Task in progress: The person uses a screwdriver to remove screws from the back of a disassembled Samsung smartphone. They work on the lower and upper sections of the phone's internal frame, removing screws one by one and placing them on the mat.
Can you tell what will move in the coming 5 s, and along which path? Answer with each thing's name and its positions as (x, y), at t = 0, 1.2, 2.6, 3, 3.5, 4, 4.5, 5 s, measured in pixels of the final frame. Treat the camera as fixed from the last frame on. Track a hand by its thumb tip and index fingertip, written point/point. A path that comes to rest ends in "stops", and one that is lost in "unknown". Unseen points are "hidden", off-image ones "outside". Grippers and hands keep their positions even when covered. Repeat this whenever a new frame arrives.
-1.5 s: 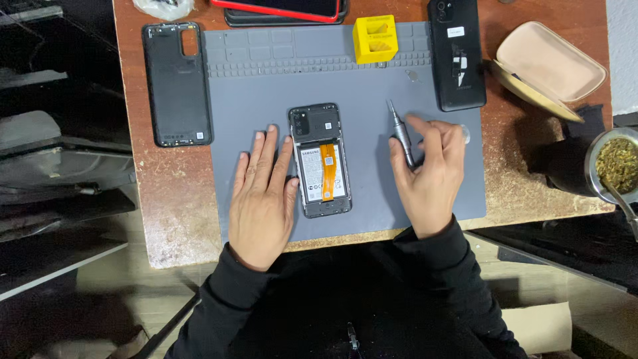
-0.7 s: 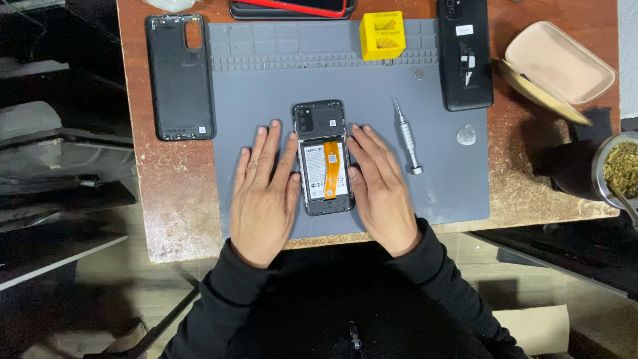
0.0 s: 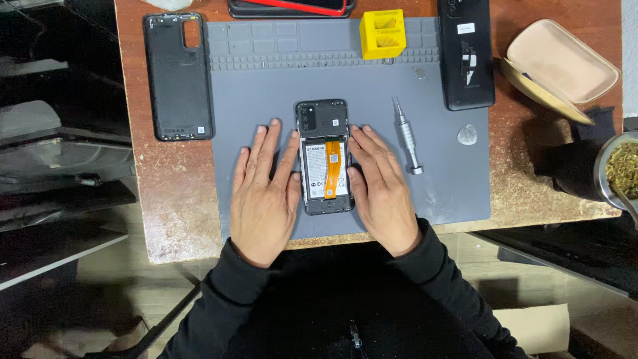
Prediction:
silver precision screwdriver: (407, 137) (407, 137) (407, 137) (417, 143) (395, 191) (387, 198) stops
left hand: (295, 173)/(300, 134) (295, 173)/(300, 134) (295, 173)/(299, 135) (295, 173)/(299, 134) (306, 181)/(298, 142) unknown
right hand: (352, 167)/(346, 142) (350, 166)/(345, 141) (429, 143)/(396, 139) (408, 151)/(412, 138) (387, 196)/(390, 185) (376, 202)/(383, 192) (371, 205)/(376, 193) (376, 203)/(376, 194)

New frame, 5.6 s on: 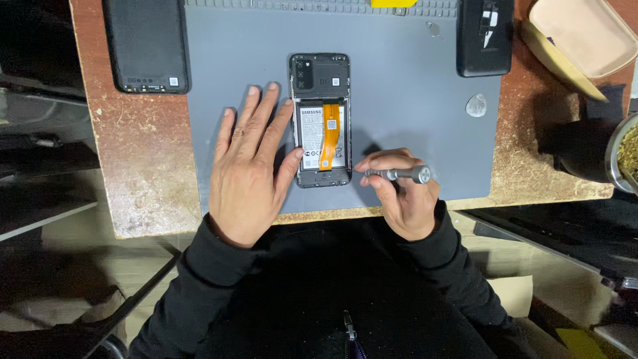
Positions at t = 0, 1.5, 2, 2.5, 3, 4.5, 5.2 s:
silver precision screwdriver: (395, 174) (382, 176) (379, 173) (381, 182) (382, 164) (386, 169) (403, 163)
right hand: (374, 178)/(378, 165) (361, 180)/(365, 164) (359, 180)/(370, 163) (358, 182)/(363, 167) (367, 174)/(369, 157) (371, 172)/(369, 156) (388, 168)/(391, 153)

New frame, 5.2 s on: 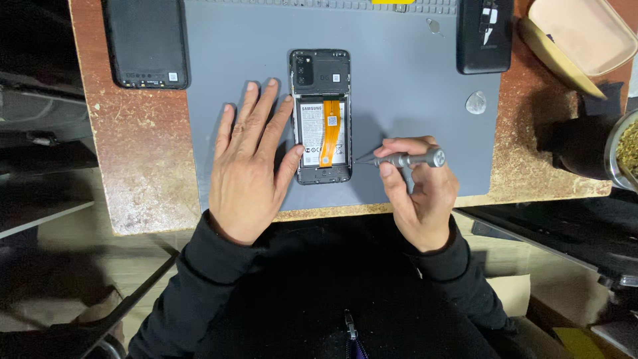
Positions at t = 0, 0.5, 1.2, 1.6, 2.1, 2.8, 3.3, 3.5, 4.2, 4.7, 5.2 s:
silver precision screwdriver: (403, 160) (412, 158) (424, 164) (396, 183) (394, 183) (382, 185) (378, 191) (375, 183) (379, 182) (376, 190) (379, 182)
left hand: (302, 146)/(291, 100) (358, 155)/(354, 158) (346, 153)/(347, 151) (329, 180)/(328, 172) (327, 178)/(325, 171) (326, 179)/(326, 170) (327, 182)/(326, 171) stops
right hand: (388, 164)/(391, 149) (398, 159)/(400, 145) (409, 166)/(413, 156) (376, 184)/(382, 176) (375, 183)/(383, 175) (364, 192)/(364, 182) (362, 195)/(358, 183) (363, 190)/(366, 174) (363, 189)/(365, 174) (359, 189)/(358, 174) (363, 187)/(367, 172)

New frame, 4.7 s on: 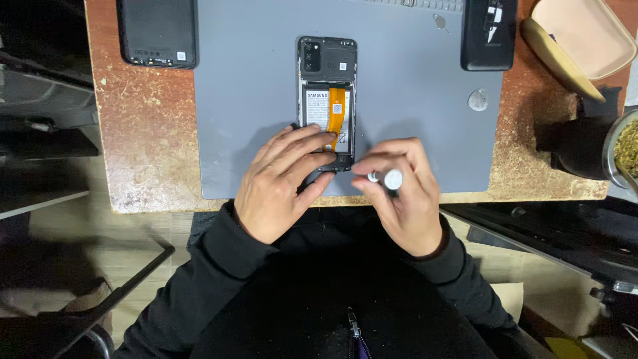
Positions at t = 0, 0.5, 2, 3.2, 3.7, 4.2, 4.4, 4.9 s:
silver precision screwdriver: (379, 177) (383, 169) (390, 170) (428, 159) (388, 175) (374, 176) (375, 175) (368, 174)
left hand: (333, 170)/(332, 159) (334, 171)/(333, 160) (348, 170)/(348, 160) (358, 148)/(359, 143) (320, 167)/(317, 161) stops
right hand: (362, 176)/(362, 162) (367, 174)/(371, 159) (373, 173)/(373, 158) (415, 159)/(415, 151) (372, 173)/(372, 167) (357, 174)/(358, 168) (358, 173)/(359, 167) (349, 179)/(362, 164)

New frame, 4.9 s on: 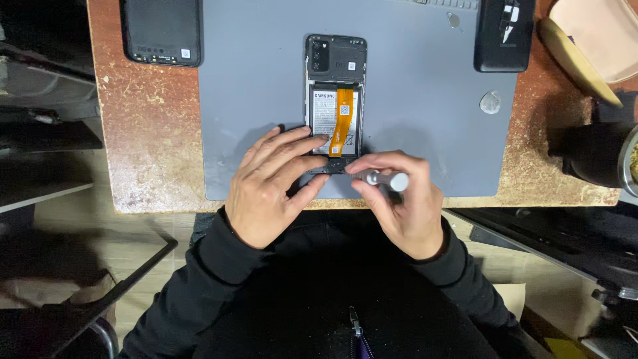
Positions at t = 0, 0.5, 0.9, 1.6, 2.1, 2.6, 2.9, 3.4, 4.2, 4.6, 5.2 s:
silver precision screwdriver: (377, 178) (370, 184) (371, 179) (369, 180) (372, 181) (371, 174) (368, 182) (368, 170) (388, 170) (380, 169) (377, 170)
right hand: (357, 183)/(371, 169) (357, 188)/(351, 173) (359, 184)/(351, 168) (351, 186)/(354, 165) (351, 187)/(351, 169) (354, 183)/(357, 169) (350, 187)/(352, 173) (359, 181)/(358, 166) (372, 174)/(371, 161) (367, 172)/(364, 161) (363, 172)/(361, 161)

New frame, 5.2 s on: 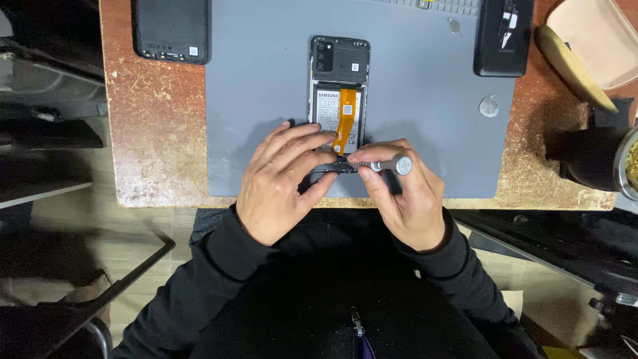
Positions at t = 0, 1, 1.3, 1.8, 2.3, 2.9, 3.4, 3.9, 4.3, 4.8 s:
silver precision screwdriver: (379, 166) (368, 176) (369, 169) (367, 158) (367, 164) (370, 160) (361, 165) (370, 158) (368, 163) (389, 159)
right hand: (365, 168)/(363, 157) (348, 180)/(348, 165) (356, 173)/(352, 160) (355, 169)/(356, 155) (351, 171)/(355, 157) (357, 166)/(359, 153) (344, 173)/(350, 155) (353, 167)/(353, 152) (349, 168)/(352, 152) (373, 162)/(371, 149)

